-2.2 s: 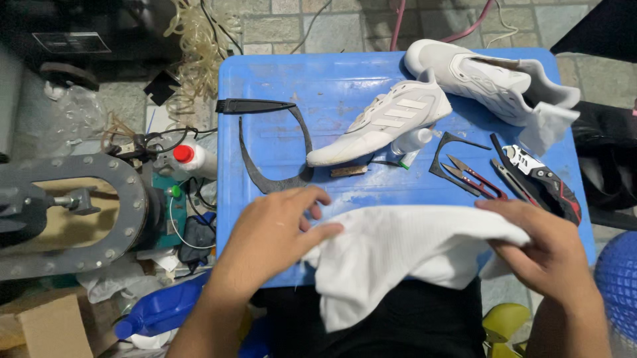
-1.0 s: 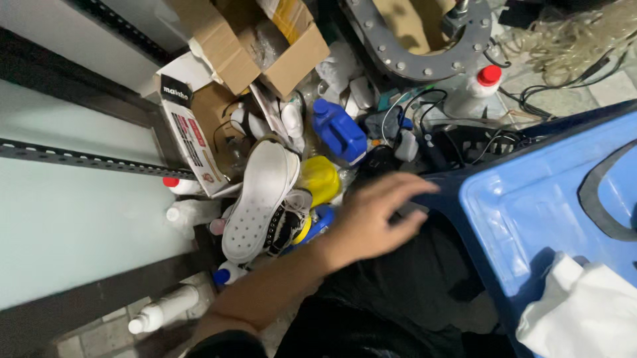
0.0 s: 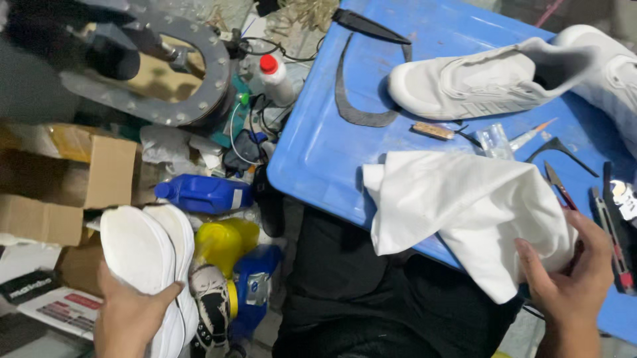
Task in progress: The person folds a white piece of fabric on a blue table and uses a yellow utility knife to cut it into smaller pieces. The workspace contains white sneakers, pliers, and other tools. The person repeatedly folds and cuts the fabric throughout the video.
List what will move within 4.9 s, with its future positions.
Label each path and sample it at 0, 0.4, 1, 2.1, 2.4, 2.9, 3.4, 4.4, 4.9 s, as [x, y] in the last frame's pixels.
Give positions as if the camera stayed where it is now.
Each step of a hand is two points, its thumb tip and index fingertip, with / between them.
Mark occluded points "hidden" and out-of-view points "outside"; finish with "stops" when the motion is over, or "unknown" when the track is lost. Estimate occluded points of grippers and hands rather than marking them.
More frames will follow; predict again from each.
white fabric sheet: [468, 211] [441, 220] [485, 245] [464, 258] [377, 287] [434, 303] [464, 323] [387, 340] [451, 344]
pair of white shoe soles: [149, 278] [284, 108] [309, 103] stops
small clear plastic bottle: [494, 142] [494, 142] [494, 142] [578, 147] [596, 128] [582, 141] stops
left hand: [179, 285]/[91, 260] [294, 140]/[224, 43] [459, 232]/[475, 171] [388, 248]/[405, 199] [318, 271]/[339, 241] [388, 305]/[405, 270] [444, 287]/[457, 252] [373, 325]/[382, 319] [413, 339]/[434, 336]
right hand: [519, 241]/[574, 219] [513, 264]/[534, 244] [499, 203]/[526, 178] [611, 161]/[636, 148] [628, 129]/outside [509, 255]/[511, 221] [538, 320]/[542, 303] [552, 302]/[574, 309] [536, 344]/[542, 342]

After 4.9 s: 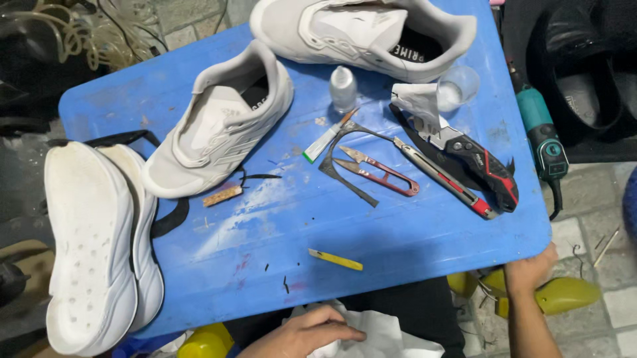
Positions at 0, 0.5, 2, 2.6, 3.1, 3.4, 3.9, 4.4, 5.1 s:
white fabric sheet: [373, 336] outside [248, 353] outside [242, 356] [241, 355] outside [223, 343] outside
dark gray glove with blue cuff: hidden [418, 289] [328, 278] stops
left hand: [331, 357]/[354, 338] outside/[293, 355] [178, 327]/[155, 331] outside outside outside outside outside outside
right hand: [519, 243]/[525, 237] [426, 277]/[470, 281] [299, 249]/[293, 253] [367, 193]/[363, 211] [322, 339]/[282, 316] outside/[262, 343] outside [255, 357]/[245, 334] [252, 324]/[257, 314]

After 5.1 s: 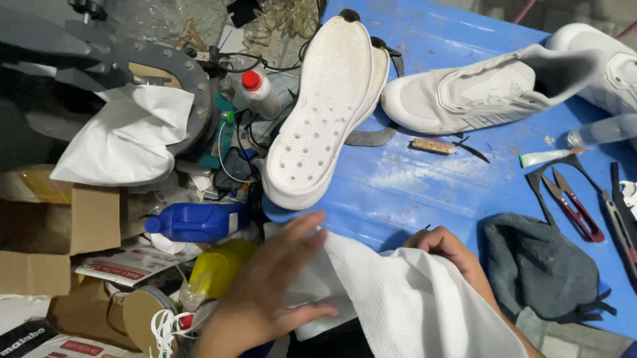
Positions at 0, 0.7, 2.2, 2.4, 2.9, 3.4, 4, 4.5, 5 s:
white fabric sheet: [398, 303] [291, 271] [481, 261] [511, 260] [509, 264] [522, 213] [499, 276] [494, 224] [510, 164]
left hand: [322, 303]/[317, 235] [300, 153]/[310, 128] [381, 178]/[404, 174] [392, 168]/[384, 151] [431, 222]/[406, 166] [418, 61]/[394, 33] [395, 163]/[388, 148] [382, 114]/[403, 73] outside
right hand: [417, 263]/[418, 258] [364, 345]/[333, 296] outside outside [623, 275]/outside outside outside outside outside

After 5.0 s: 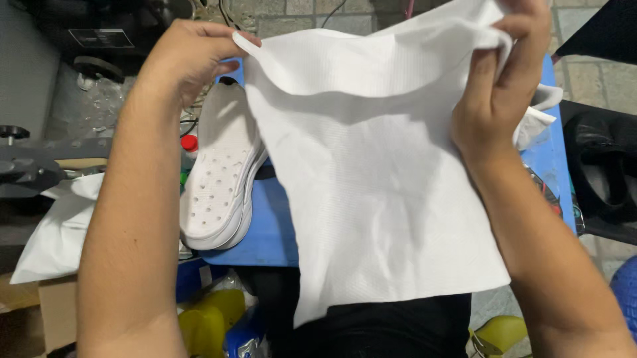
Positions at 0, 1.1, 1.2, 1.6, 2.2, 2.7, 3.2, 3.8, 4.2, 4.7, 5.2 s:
white fabric sheet: [383, 159] [350, 105] [350, 122] [336, 219] [297, 225] [303, 219] [307, 216] [306, 223] [312, 219] [304, 228] [370, 231]
small clear plastic bottle: [469, 107] [469, 107] [469, 107] [469, 107] [484, 155] [486, 130] [477, 122] stops
left hand: [248, 50]/[254, 41] [247, 5]/outside [251, 10]/outside [291, 170]/[266, 97] [415, 274]/[416, 227] [411, 235]/[415, 217] [446, 227]/[451, 212] [445, 213]/[445, 198] [453, 222]/[460, 206] [441, 234]/[456, 207] [276, 280]/[272, 275]
right hand: [486, 49]/[491, 26] [489, 39]/[486, 31] [489, 39]/[486, 31] [470, 186]/[470, 173] [492, 205]/[470, 179] [476, 145]/[489, 117] [486, 151]/[530, 112] [469, 238]/[468, 225] [465, 231]/[490, 212] [464, 224]/[475, 207] [518, 163]/[527, 160]

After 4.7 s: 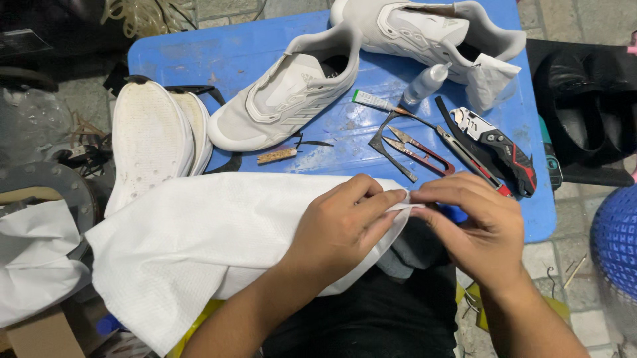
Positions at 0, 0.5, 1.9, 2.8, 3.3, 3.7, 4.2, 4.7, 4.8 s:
white fabric sheet: [239, 244] [317, 231] [327, 155] [481, 139] [474, 130] [500, 120] [458, 110] [286, 3] outside
left hand: [391, 225]/[402, 194] [228, 296]/[217, 296] [136, 165]/[145, 147] [393, 298]/[378, 234] [530, 322]/[507, 244] [562, 302]/[506, 229] [286, 101]/[275, 98] outside outside
right hand: [417, 208]/[425, 189] [472, 129]/[480, 125] outside outside outside outside outside outside outside

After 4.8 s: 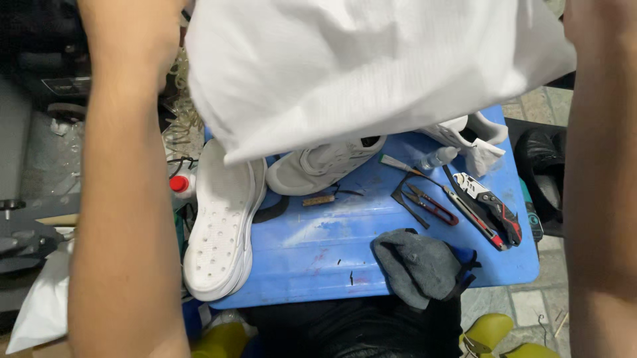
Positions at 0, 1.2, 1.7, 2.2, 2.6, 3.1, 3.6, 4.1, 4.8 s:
white fabric sheet: [368, 65] [387, 253] [378, 265] [379, 260] [381, 235] [389, 219] [394, 214] [396, 220] [388, 226]
red thread snips: [431, 205] [431, 205] [431, 205] [431, 205] [428, 184] [506, 212] [529, 239] [526, 250] [527, 254]
left hand: outside [287, 211]/[284, 202] [465, 256]/[462, 189] [382, 203]/[376, 187] [366, 175]/[359, 158] [400, 154]/[391, 136] [419, 147]/[409, 114] [420, 144]/[408, 121] [379, 183]/[367, 141]
right hand: [577, 0]/[561, 1] [475, 186]/[480, 185] [473, 223]/[492, 211] [458, 253]/[446, 244] [444, 212]/[439, 193] [507, 222]/[503, 202] [478, 239]/[506, 248] [482, 244]/[506, 253] [487, 249]/[509, 255]

